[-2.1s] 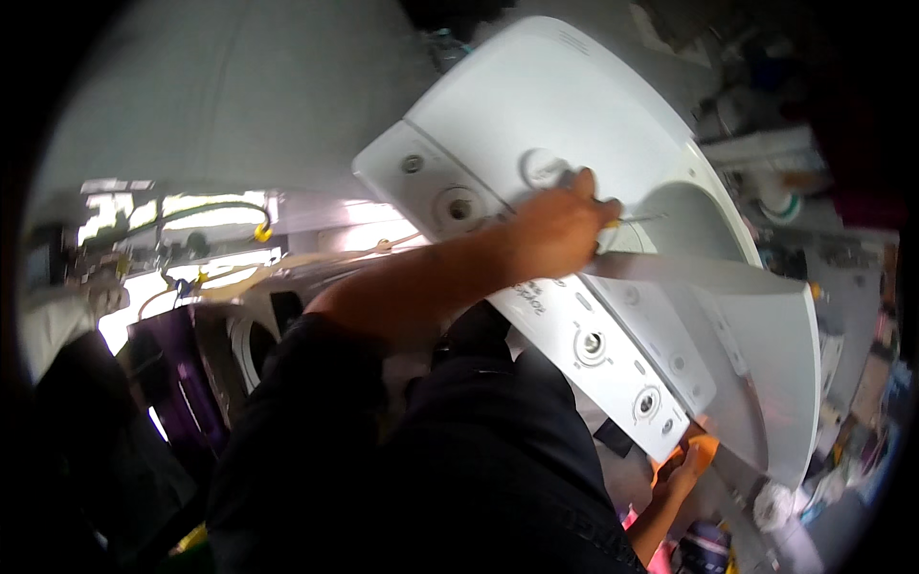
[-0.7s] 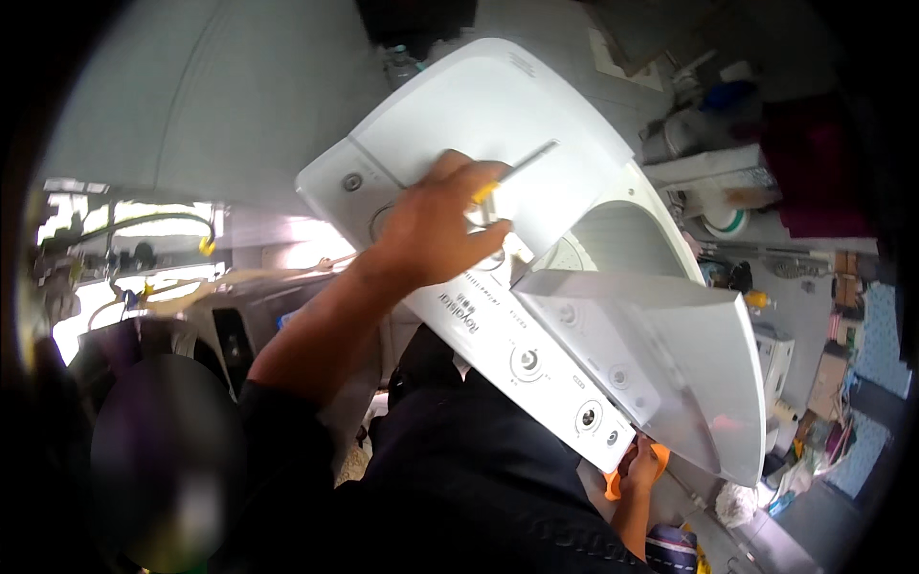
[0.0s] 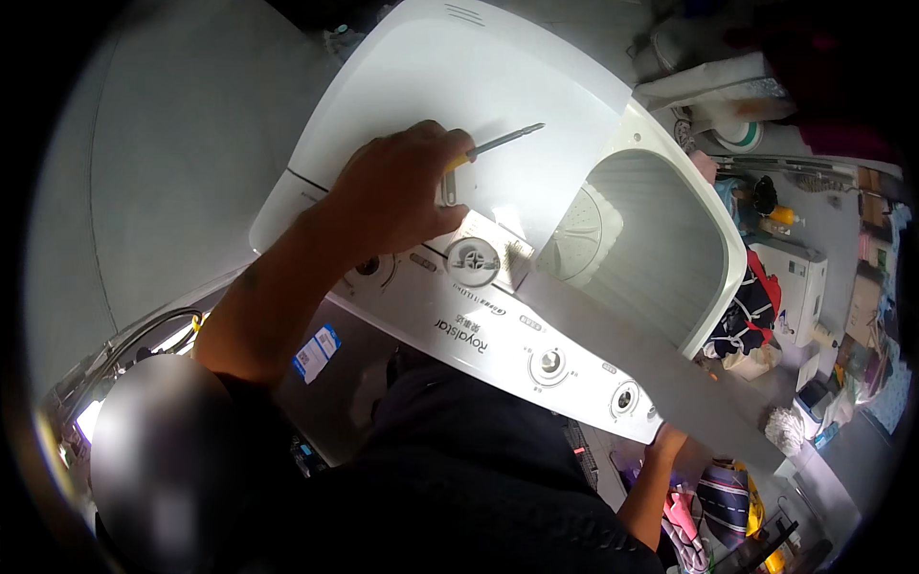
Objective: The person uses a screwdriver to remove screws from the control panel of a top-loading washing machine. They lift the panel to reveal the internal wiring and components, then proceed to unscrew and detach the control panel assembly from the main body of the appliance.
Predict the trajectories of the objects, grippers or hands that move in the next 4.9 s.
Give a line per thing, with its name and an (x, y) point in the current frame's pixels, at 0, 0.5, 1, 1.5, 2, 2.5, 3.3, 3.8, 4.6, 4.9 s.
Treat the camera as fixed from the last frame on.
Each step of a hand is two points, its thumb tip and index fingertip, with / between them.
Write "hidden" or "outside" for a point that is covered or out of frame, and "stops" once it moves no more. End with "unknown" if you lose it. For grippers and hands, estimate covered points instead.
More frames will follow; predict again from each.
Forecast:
yellow and clear handled screwdriver: (468, 155) (453, 227) (488, 241) (331, 391) (425, 325) (436, 296) (408, 282) (431, 289) (344, 310) (299, 307)
bunch of white control knobs: (451, 189) (463, 248) (487, 254) (373, 372) (436, 327) (419, 308) (400, 286) (421, 277) stops
left hand: (452, 202)/(460, 154) (465, 287)/(486, 225) (489, 300)/(500, 242) (377, 401)/(357, 353) (437, 339)/(427, 320) (432, 304)/(430, 300) (410, 287)/(403, 283) (431, 299)/(428, 293) (353, 308)/(367, 295) (290, 294)/(307, 276)
right hand: (685, 401)/(675, 394) (680, 396)/(667, 389) (680, 381)/(668, 374) (679, 404)/(672, 404) (628, 415)/(628, 417) (620, 399)/(616, 404) (603, 373)/(600, 377) (596, 389)/(593, 391) (561, 388)/(559, 390) (599, 378)/(595, 380)

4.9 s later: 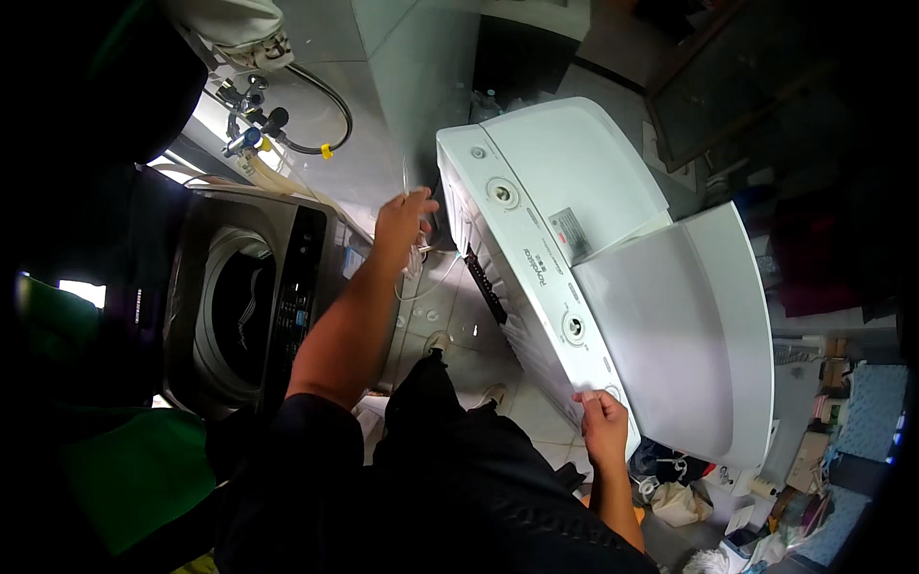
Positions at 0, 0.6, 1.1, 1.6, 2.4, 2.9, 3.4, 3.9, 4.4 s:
yellow and clear handled screwdriver: (409, 208) (548, 103) (560, 83) (492, 80) (427, 161) stops
white washing machine control panel: (546, 264) (546, 264) (546, 264) (546, 264) (548, 265) (536, 290) stops
small white washer lid with grip ridges: (582, 172) (583, 184) (589, 170) (604, 149) (616, 151) stops
left hand: (420, 191)/(429, 197) (547, 111)/(534, 111) (560, 97)/(556, 103) (522, 47)/(527, 56) (461, 142)/(450, 158) (457, 139)/(452, 156) (459, 137)/(450, 153) stops
right hand: (586, 398)/(578, 404) (570, 391)/(557, 398) (558, 359)/(545, 367) (568, 325)/(558, 335) (653, 491)/(646, 487) (642, 479)/(628, 482) (632, 457)/(617, 465) (631, 459)/(610, 474) (630, 464)/(612, 474)

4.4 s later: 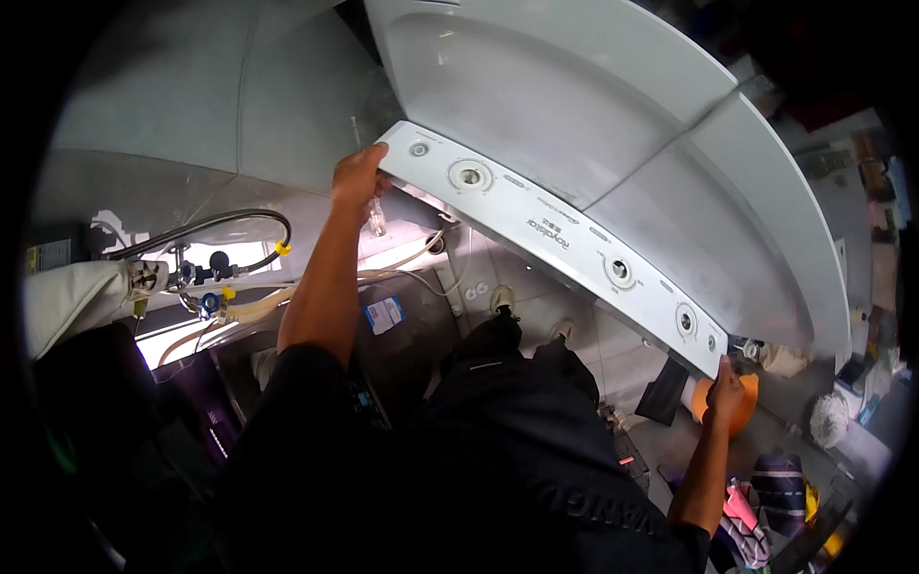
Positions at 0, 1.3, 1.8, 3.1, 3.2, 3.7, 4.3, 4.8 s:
yellow and clear handled screwdriver: (369, 184) (340, 162) (332, 173) (355, 178) (355, 178) (356, 180) (336, 186) (336, 193)
white washing machine control panel: (556, 230) (552, 241) (544, 240) stops
left hand: (382, 144)/(387, 157) (384, 119)/(374, 140) (377, 120)/(373, 141) (394, 117)/(397, 140) (394, 116)/(397, 139) (392, 115)/(397, 137) (380, 119)/(381, 137) (354, 131)/(358, 144)

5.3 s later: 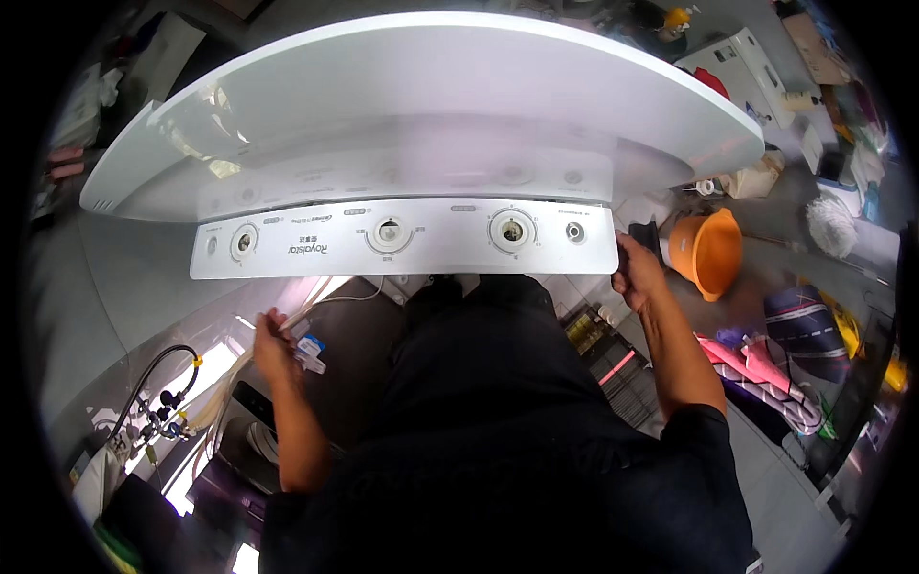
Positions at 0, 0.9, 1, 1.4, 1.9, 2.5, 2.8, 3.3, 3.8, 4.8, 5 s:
yellow and clear handled screwdriver: (287, 340) (408, 308) (412, 307) (452, 310) (524, 320) (543, 309) (545, 306) (546, 303) (609, 306) (647, 254) (648, 247)
white washing machine control panel: (336, 241) (332, 235) (331, 234) (330, 235) (362, 247) (540, 277) (544, 271) (405, 227) (410, 218) (348, 243) (333, 254)
left hand: (260, 314)/(274, 308) (399, 274)/(414, 262) (405, 272)/(418, 261) (444, 268)/(453, 265) (505, 279)/(508, 283) (511, 269)/(513, 266) (514, 266)/(517, 264) (525, 255)/(529, 257) (515, 251)/(522, 269) (535, 268)/(530, 253) (537, 282)/(536, 264)
right hand: (618, 232)/(613, 249) (610, 227)/(606, 243) (610, 226)/(605, 243) (610, 224)/(600, 240) (584, 237)/(580, 256) (582, 261)/(572, 275) (587, 293)/(582, 303) (565, 327)/(568, 319) (628, 329)/(641, 327) (658, 286)/(671, 287) (660, 280)/(674, 277)

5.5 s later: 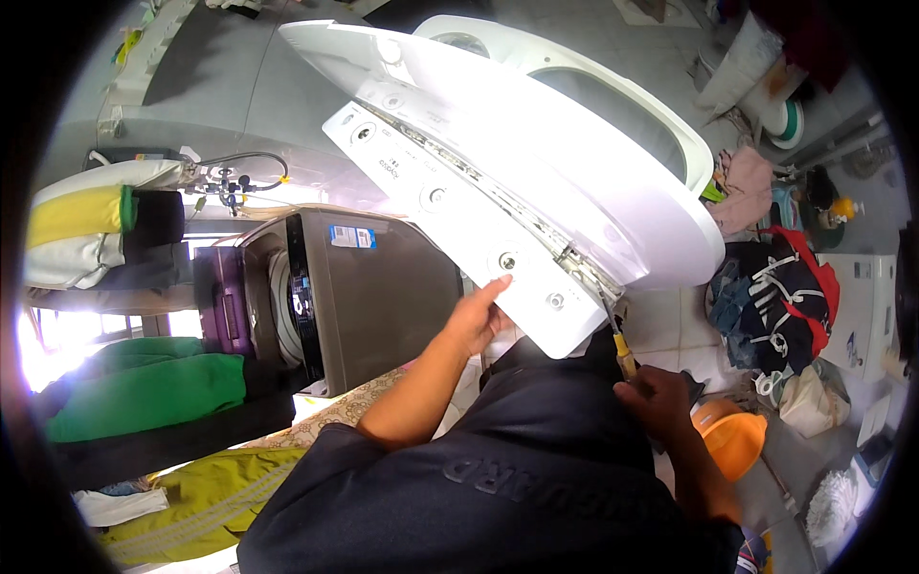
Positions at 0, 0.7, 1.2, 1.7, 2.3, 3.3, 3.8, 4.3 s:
yellow and clear handled screwdriver: (622, 350) (588, 319) (601, 316) (600, 311) (608, 305) (659, 415) (645, 347) (647, 344)
white washing machine control panel: (408, 177) (415, 174) (412, 168) (413, 167) (416, 165) (456, 176) (436, 169) (435, 165)
left hand: (504, 277)/(515, 276) (396, 169)/(411, 173) (399, 165)/(415, 174) (400, 167)/(418, 171) (409, 166)/(425, 181) (331, 119)/(337, 127) (355, 110)/(367, 113) (356, 107)/(369, 114)
right hand: (619, 389)/(636, 394) (578, 358)/(597, 369) (582, 351)/(599, 373) (585, 345)/(604, 370) (598, 341)/(615, 366) (638, 417)/(630, 414) (627, 355)/(623, 355) (627, 355)/(622, 359)

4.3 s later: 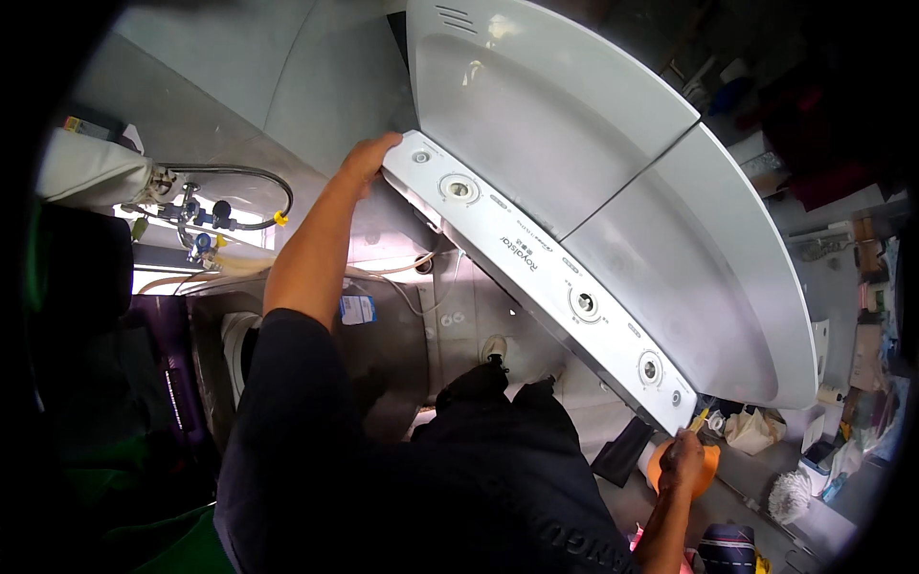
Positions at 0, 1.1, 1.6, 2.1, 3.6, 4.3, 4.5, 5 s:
yellow and clear handled screwdriver: (698, 422) (686, 432) (686, 432) (690, 430) (688, 430) (694, 430) (690, 435) (685, 440)
white washing machine control panel: (528, 254) (524, 254) (523, 253) (527, 259) (515, 267) stops
left hand: (399, 137)/(403, 149) (408, 130)/(408, 140) (419, 126)/(427, 140) (427, 130)/(435, 143) (407, 131)/(403, 143) (384, 131)/(392, 141) (362, 136)/(389, 143) (347, 142)/(371, 145)
right hand: (682, 431)/(679, 435) (669, 439)/(667, 450) (669, 439)/(666, 447) (674, 439)/(671, 447) (667, 441)/(665, 446) (672, 444)/(667, 449) (669, 450)/(665, 454) (665, 456)/(660, 458)

